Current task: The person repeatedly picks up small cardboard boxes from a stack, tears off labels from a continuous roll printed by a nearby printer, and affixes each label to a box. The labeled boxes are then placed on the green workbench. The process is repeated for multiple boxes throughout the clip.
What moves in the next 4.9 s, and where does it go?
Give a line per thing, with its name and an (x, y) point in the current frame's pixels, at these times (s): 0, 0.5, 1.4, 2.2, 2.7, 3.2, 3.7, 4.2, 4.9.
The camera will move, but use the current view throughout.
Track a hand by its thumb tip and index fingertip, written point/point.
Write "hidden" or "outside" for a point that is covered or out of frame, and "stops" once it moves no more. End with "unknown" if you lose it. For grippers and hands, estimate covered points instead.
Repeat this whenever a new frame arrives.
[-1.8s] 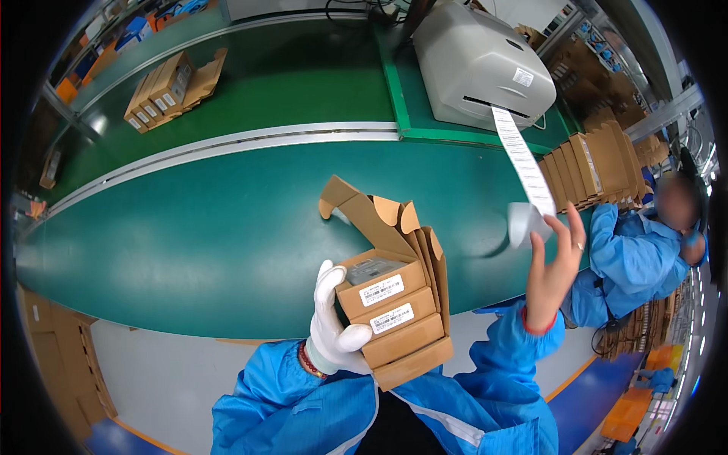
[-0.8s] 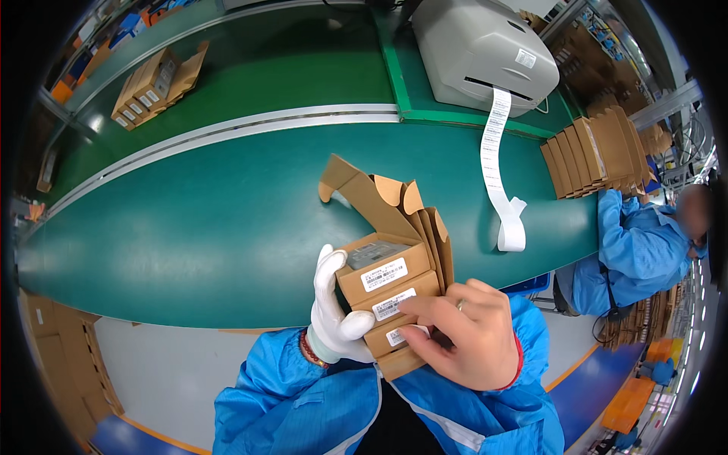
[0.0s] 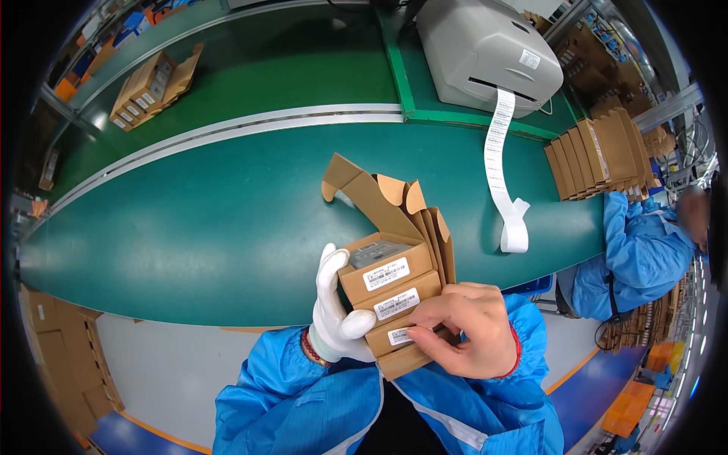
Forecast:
stack of four open cardboard boxes: hidden hidden hidden hidden hidden hidden (430, 255) (435, 251) (437, 237)
white label backing strip: (495, 171) (495, 171) (495, 171) (518, 160) (497, 157) stops
white barcode label: (404, 334) (415, 323) hidden hidden hidden hidden (443, 282) (451, 274) (454, 264)
white barcode label: hidden hidden hidden (521, 175) (508, 210) (462, 301) (457, 301) (461, 290) (467, 270)
right hand: (410, 329)/(416, 319) (416, 321)/(421, 311) (525, 184)/(533, 179) (514, 178)/(521, 174) (493, 305)/(501, 304) (452, 319)/(459, 308) (482, 284)/(501, 270) (482, 357)/(481, 330) (485, 291)/(491, 271)

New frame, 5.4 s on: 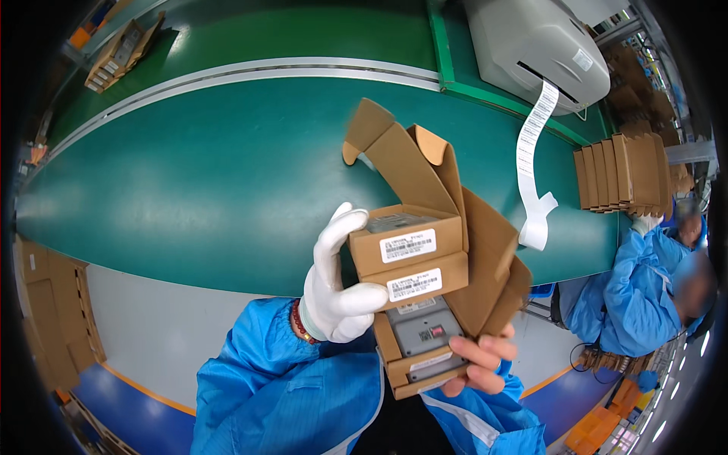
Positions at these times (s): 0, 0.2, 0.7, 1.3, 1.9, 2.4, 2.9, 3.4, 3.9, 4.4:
stack of four open cardboard boxes: (421, 273) (416, 273) (424, 268) (325, 55) outside stops
stack of five open cardboard boxes: (612, 173) (612, 173) (612, 173) (612, 173) (612, 173) (612, 173) (603, 173) (598, 168) (596, 197) (465, 222)
white barcode label: (430, 362) (432, 351) (439, 311) (349, 93) outside stops
white barcode label: (454, 354) (452, 350) (445, 343) (341, 121) outside stops
left hand: (375, 303)/(381, 289) (383, 294)/(381, 275) (404, 346)/(394, 289) (291, 123)/(296, 83) (303, 95)/(298, 78) (329, 119)/(328, 94) (347, 131)/(349, 105) (350, 126)/(353, 100) (431, 208)/(465, 221) (424, 259)/(421, 287)
right hand: (458, 388)/(469, 369) (453, 397)/(462, 382) (448, 318)/(471, 275) (374, 36)/(383, 26) (413, 26)/(410, 25) (623, 206)/(634, 203) (620, 195)/(611, 205) (614, 185)/(613, 184) (619, 238)/(615, 221) (506, 269)/(514, 256)

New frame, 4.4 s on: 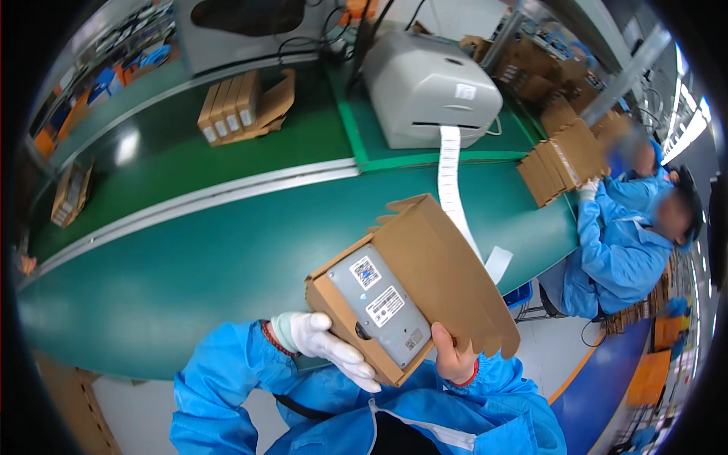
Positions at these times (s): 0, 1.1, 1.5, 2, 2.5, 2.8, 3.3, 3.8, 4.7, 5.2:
stack of five open cardboard boxes: (387, 298) (425, 302) (401, 298) (405, 295) (408, 287) (410, 289) (412, 286) (415, 282) (416, 271) (411, 267)
white label backing strip: (449, 193) (449, 193) (449, 193) (459, 199) (457, 192) (461, 195) (450, 186) (476, 197) (500, 183) (465, 184)
white barcode label: hidden hidden hidden hidden hidden hidden hidden (479, 192) (509, 205) (408, 252)
left hand: (363, 339)/(375, 361) (438, 351)/(456, 353) (419, 353)/(413, 330) (424, 348)/(418, 327) (425, 352)/(419, 318) (427, 355)/(420, 318) (430, 352)/(422, 318) (432, 347)/(423, 312) (442, 336)/(434, 304) (440, 337)/(437, 303)
right hand: (428, 329)/(431, 317) (446, 259)/(454, 258) (469, 183)/(468, 164) (456, 221)/(460, 180) (461, 204)/(464, 157) (460, 192)/(471, 153) (450, 167)/(460, 145) (476, 197)/(475, 181) (513, 201)/(515, 195) (418, 245)/(421, 239)

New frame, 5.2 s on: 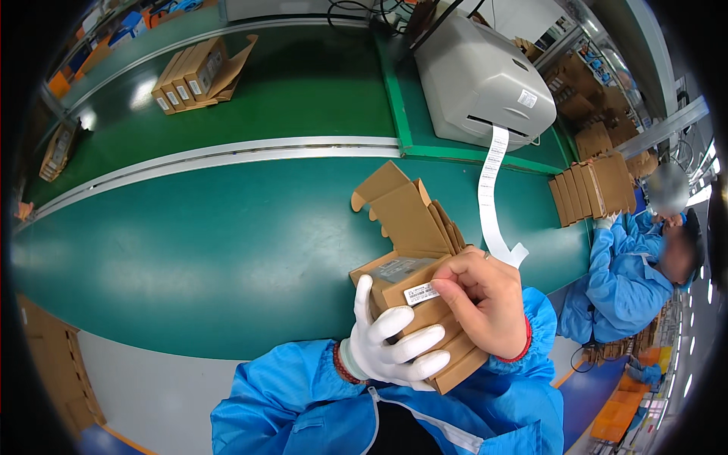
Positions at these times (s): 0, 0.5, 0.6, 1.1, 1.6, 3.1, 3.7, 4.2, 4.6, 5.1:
stack of five open cardboard boxes: (421, 309) (417, 310) (418, 310) (426, 306) (412, 303) (426, 300) (422, 299) (428, 299) stops
white label backing strip: (487, 202) (487, 202) (487, 202) (487, 202) (496, 204) (495, 198) (495, 198) (495, 198) (500, 200) (541, 197)
white barcode label: (422, 292) (418, 287) (419, 286) (406, 280) (386, 276) (411, 278) (409, 276) (406, 273) (401, 268) (412, 268)
white barcode label: hidden hidden hidden hidden (491, 193) (438, 296) (434, 299) (422, 297) (416, 292) (428, 291)
white barcode label: hidden hidden hidden hidden hidden hidden hidden hidden (493, 190) (482, 231)
left hand: (440, 388)/(444, 352) (440, 382)/(442, 352) (440, 379)/(439, 350) (434, 375)/(435, 345) (416, 362)/(418, 345) (430, 374)/(426, 342) (425, 341)/(425, 339) (431, 363)/(424, 334) (425, 362)/(420, 330) (437, 367)/(429, 329)
right hand: (435, 285)/(441, 280) (427, 280)/(441, 272) (432, 271)/(453, 258) (513, 187)/(513, 181) (494, 201)/(501, 194) (456, 293)/(459, 289) (441, 294)/(455, 290) (508, 192)/(514, 180) (492, 194)/(497, 183) (547, 205)/(548, 203)

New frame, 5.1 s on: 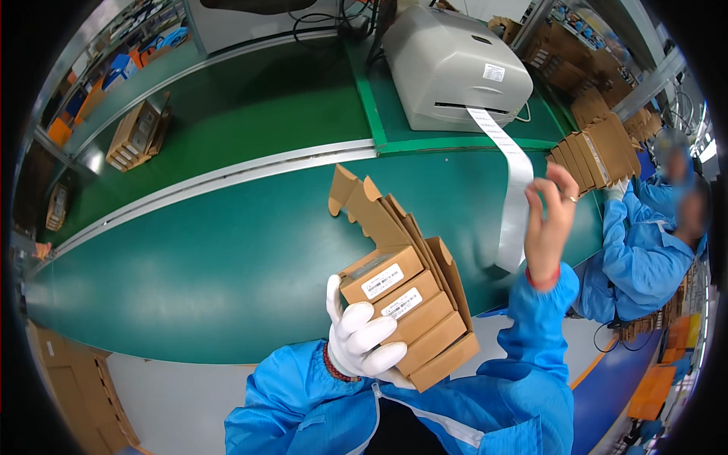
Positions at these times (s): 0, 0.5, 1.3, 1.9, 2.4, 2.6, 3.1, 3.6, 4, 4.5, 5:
stack of five open cardboard boxes: (406, 307) (404, 304) (404, 300) (407, 299) (410, 294) (410, 293) (406, 296) (407, 292) stops
white label backing strip: (519, 182) (473, 185) (473, 185) (473, 185) (474, 177) (478, 179) (478, 191) (478, 191) (478, 191) (488, 181) (481, 187)
white barcode label: (382, 281) (383, 279) (384, 275) (382, 274) (385, 267) (384, 267) (381, 270) (385, 268) (384, 260) (381, 262) (376, 260)
white barcode label: (402, 304) (403, 302) (404, 299) (401, 297) (403, 289) (403, 288) (400, 294) (404, 291) (403, 283) (399, 284) (393, 283)
white barcode label: (463, 230) (415, 332) (422, 328) (416, 320) (417, 312) (417, 311) (415, 317) (418, 315) (417, 307) (412, 307) (408, 306)
white barcode label: hidden hidden hidden hidden (478, 158) (498, 150) (448, 329) (430, 339) (433, 323) (428, 324) (424, 323)
white barcode label: hidden hidden hidden hidden hidden hidden hidden hidden hidden (491, 145) (508, 218)
left hand: (422, 382)/(400, 345) (418, 383)/(401, 346) (417, 378)/(395, 339) (427, 373)/(409, 330) (423, 369)/(412, 323) (425, 366)/(412, 324) (419, 378)/(399, 335) (426, 367)/(426, 342) (427, 364)/(429, 335) (419, 371)/(419, 332) (419, 366)/(417, 329)
right hand: (535, 189)/(535, 186) (427, 327)/(432, 317) (430, 327)/(440, 320) (452, 274)/(476, 247) (479, 169)/(484, 153) (499, 157)/(502, 151) (460, 324)/(466, 317) (435, 333)/(443, 320) (484, 167)/(488, 149) (495, 151)/(498, 150) (517, 216)/(517, 215)

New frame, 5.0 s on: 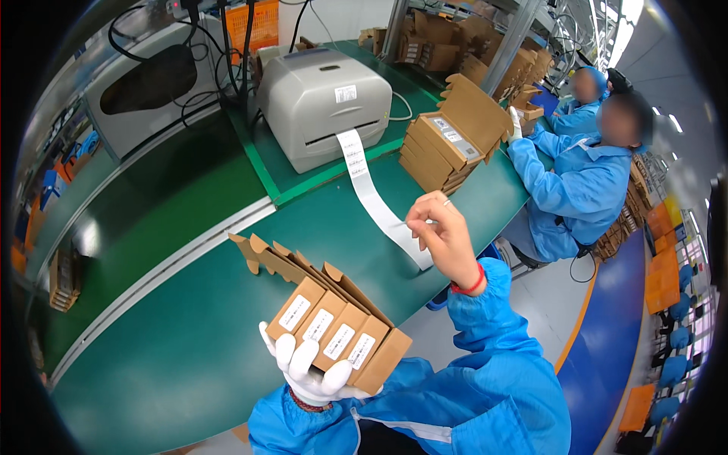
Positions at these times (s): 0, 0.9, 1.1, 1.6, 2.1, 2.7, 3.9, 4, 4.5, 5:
stack of five open cardboard boxes: (333, 326) (332, 326) (331, 324) (332, 324) (316, 325) (313, 329) (176, 179) (196, 161) (180, 175) (180, 175)
white barcode label: (295, 312) (297, 308) (295, 307) (296, 306) (288, 310) (283, 315) (202, 163) (221, 159) (198, 178) (198, 178)
white barcode label: (317, 326) (320, 321) (318, 320) (320, 320) (307, 321) (300, 325) (195, 180) (210, 172) (188, 189) (188, 189)
white barcode label: (339, 341) (341, 337) (340, 336) (341, 336) (328, 335) (315, 337) (189, 194) (202, 183) (178, 198) (178, 198)
white barcode label: (361, 350) (364, 347) (362, 346) (365, 347) (351, 346) (335, 345) (185, 210) (195, 194) (170, 207) (170, 207)
white barcode label: (404, 225) (375, 361) (375, 361) (386, 360) (376, 372) hidden (181, 232) (185, 207) (161, 216) (161, 216)
left hand: (378, 389)/(351, 359) (378, 375)/(357, 364) (372, 366)/(356, 363) (371, 363)/(356, 365) (363, 384)/(345, 358) (368, 373)/(353, 355) (175, 256)/(154, 248) (186, 248)/(170, 239) (206, 232)/(192, 216) (259, 252)/(247, 231)
right hand: (412, 220)/(411, 219) (397, 360)/(401, 354) (396, 362)/(397, 353) (393, 326)/(403, 318) (426, 351)/(422, 348) (431, 353)/(438, 348) (213, 149)/(227, 125) (236, 154)/(250, 136) (325, 308)/(287, 275) (476, 154)/(469, 149)

